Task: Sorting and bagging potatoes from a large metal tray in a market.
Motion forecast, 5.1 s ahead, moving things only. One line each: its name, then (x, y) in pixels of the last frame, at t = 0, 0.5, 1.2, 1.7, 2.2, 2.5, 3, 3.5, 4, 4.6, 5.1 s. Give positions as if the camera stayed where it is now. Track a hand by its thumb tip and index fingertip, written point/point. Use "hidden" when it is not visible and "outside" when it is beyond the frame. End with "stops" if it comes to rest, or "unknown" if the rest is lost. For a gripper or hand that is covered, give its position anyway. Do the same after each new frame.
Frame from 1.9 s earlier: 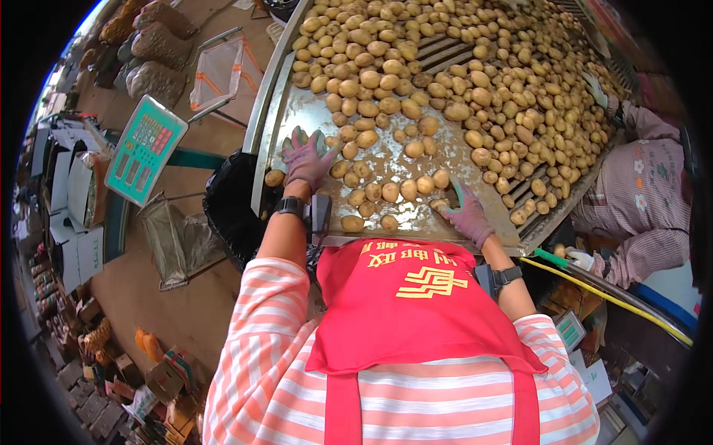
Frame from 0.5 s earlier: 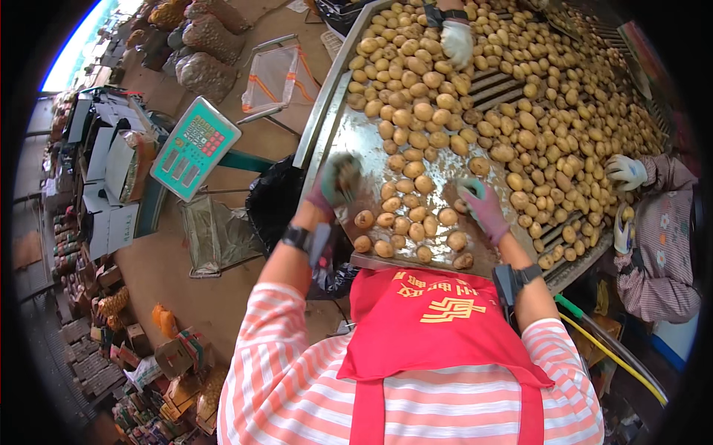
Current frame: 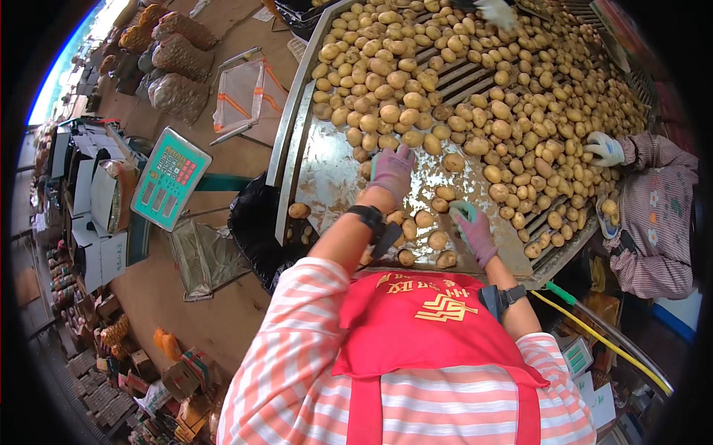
handful of small potatoes: hidden hidden hidden hidden (407, 217) (415, 230) (415, 254) (416, 259) (392, 248) (382, 235) (239, 87)
left hand: (409, 172)/(414, 156) (372, 161)/(367, 167) (368, 190)/(359, 173) (432, 179)/(442, 165) (420, 216)/(426, 205) (409, 200)/(431, 209) (412, 230)/(430, 241) (419, 234)/(430, 251) (384, 224)/(399, 229) (373, 214)/(389, 220) (244, 100)/(261, 99)
right hand: (453, 214)/(451, 207) (445, 169)/(454, 148) (468, 155)/(466, 130) (462, 175)/(463, 154) (448, 195)/(455, 171) (465, 194)/(473, 177) (498, 202)/(506, 197) (531, 214)/(537, 203) (517, 239)/(528, 220) (507, 237)/(526, 225) (515, 238)/(521, 237)

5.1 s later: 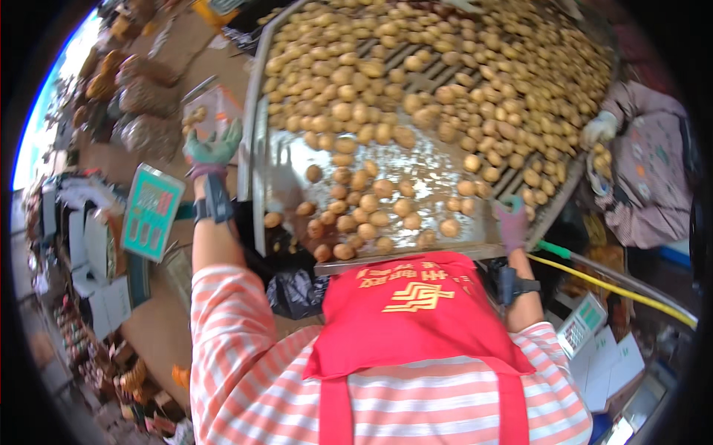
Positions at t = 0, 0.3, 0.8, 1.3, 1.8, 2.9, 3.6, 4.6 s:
handful of small potatoes: hidden hidden (386, 229) (225, 142) hidden hidden hidden hidden
left hand: (201, 132)/(217, 127) (356, 175)/(366, 178) (361, 208)/(391, 209) (210, 143)/(221, 146) (370, 195)/(365, 172) (177, 285)/(184, 273) (338, 254)/(331, 228) (345, 226)/(342, 207)
right hand: (495, 204)/(501, 202) (454, 205)/(455, 196) (391, 235)/(392, 215) (424, 200)/(424, 194) (390, 203)/(379, 190) (437, 209)/(433, 202) (447, 241)/(457, 223) (465, 215)/(454, 219)

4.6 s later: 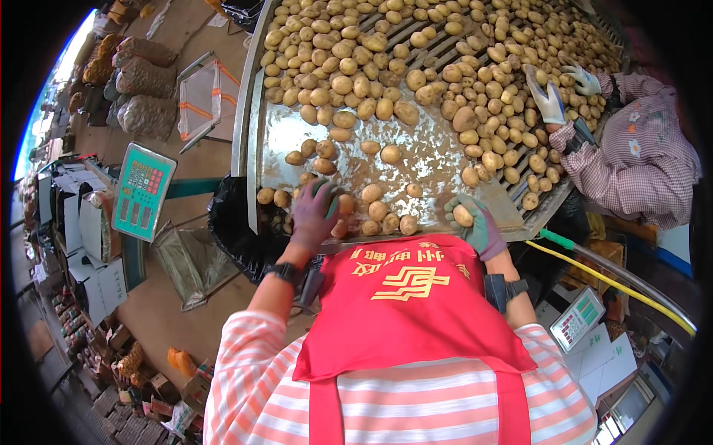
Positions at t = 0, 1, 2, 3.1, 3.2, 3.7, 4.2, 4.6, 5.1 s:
yellow potato: (462, 216) (446, 180) hidden hidden hidden hidden hidden hidden hidden
handful of large potatoes: hidden hidden hidden (479, 250) (479, 248) (502, 324) (494, 303) hidden hidden
large yellow potato: hidden hidden hidden (441, 158) (454, 176) hidden hidden hidden hidden
left hand: (340, 202)/(337, 183) (348, 196)/(352, 189) (348, 212)/(353, 204) (439, 153)/(429, 163) (450, 168)/(442, 184) (412, 224)/(431, 210) (398, 205)/(405, 205) (364, 194)/(368, 189) (369, 196)/(367, 179)
right hand: (466, 196)/(455, 200) (439, 183)/(446, 170) (427, 121)/(431, 114) (491, 248)/(475, 238) (494, 247)/(476, 235) (507, 328)/(509, 319) (493, 299)/(494, 294) (404, 223)/(416, 188) (414, 223)/(424, 200)

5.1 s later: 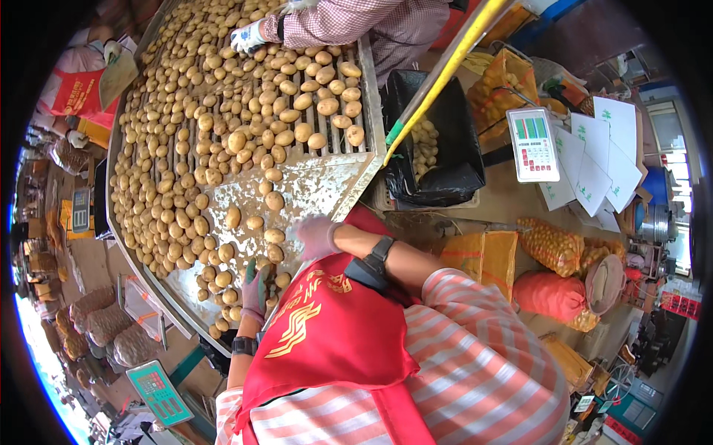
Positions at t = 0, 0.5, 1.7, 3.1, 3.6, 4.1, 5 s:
pair of large potatoes: hidden hidden (418, 166) (487, 180) hidden hidden hidden
yellow potato: hidden hidden hidden hidden hidden (287, 278) (261, 312)
left hand: (264, 267)/(257, 256) (310, 245)/(304, 229) (332, 250)/(302, 248) (320, 252)/(299, 250) (326, 242)/(308, 245) (273, 261)/(290, 252) (256, 313)/(258, 306)
right hand: (302, 253)/(293, 230) (378, 213)/(375, 208) (421, 157)/(418, 155) (494, 172)/(478, 164) (481, 228)/(476, 227) (332, 214)/(326, 207) (314, 203)/(319, 209)

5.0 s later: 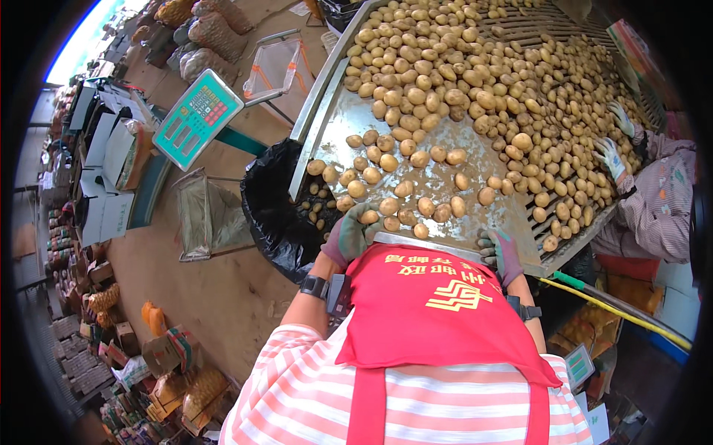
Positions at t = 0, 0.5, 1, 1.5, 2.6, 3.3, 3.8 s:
yellow potato: (369, 217) (329, 139) (294, 74) hidden hidden hidden hidden
left hand: (367, 212)/(372, 210) (361, 152)/(345, 137) (288, 70)/(305, 73) (412, 176)/(414, 150) (459, 226)/(469, 214) (388, 155)/(381, 136) (398, 193)/(402, 171)
right hand: (490, 230)/(483, 235) (492, 230)/(483, 235) (493, 235)/(485, 239) (492, 223)/(486, 222) (480, 222)/(465, 224) (518, 236)/(525, 227) (470, 200)/(477, 189)

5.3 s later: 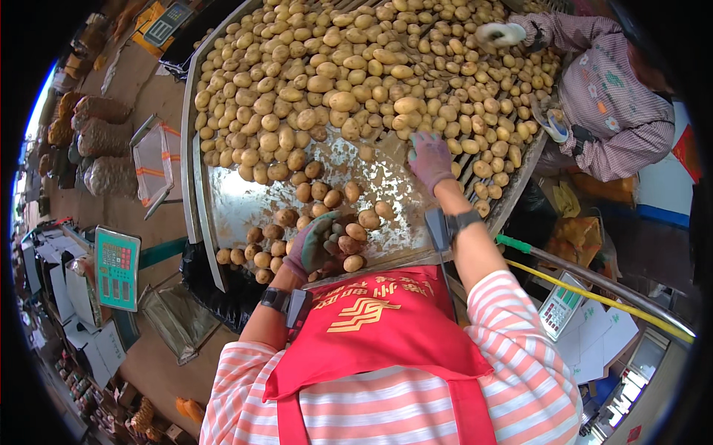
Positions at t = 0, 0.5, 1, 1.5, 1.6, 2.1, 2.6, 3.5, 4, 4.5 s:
yellow potato: hidden hidden hidden hidden hidden hidden hidden hidden (383, 205) (369, 223)
left hand: (323, 218)/(337, 215) (322, 218)/(338, 215) (337, 227)/(350, 228) (320, 219)/(339, 219) (315, 221)/(333, 223) (195, 185)/(209, 179) (176, 302)/(183, 297) (352, 238)/(356, 221) (316, 223)/(304, 200) (247, 251)/(249, 242)
right hand: (408, 150)/(411, 139) (390, 158)/(394, 152) (367, 145)/(373, 115) (332, 215)/(337, 194) (334, 224)/(337, 204) (366, 217)/(362, 205) (370, 208)/(368, 194) (392, 237)/(382, 226) (487, 260)/(486, 256) (374, 222)/(364, 215)

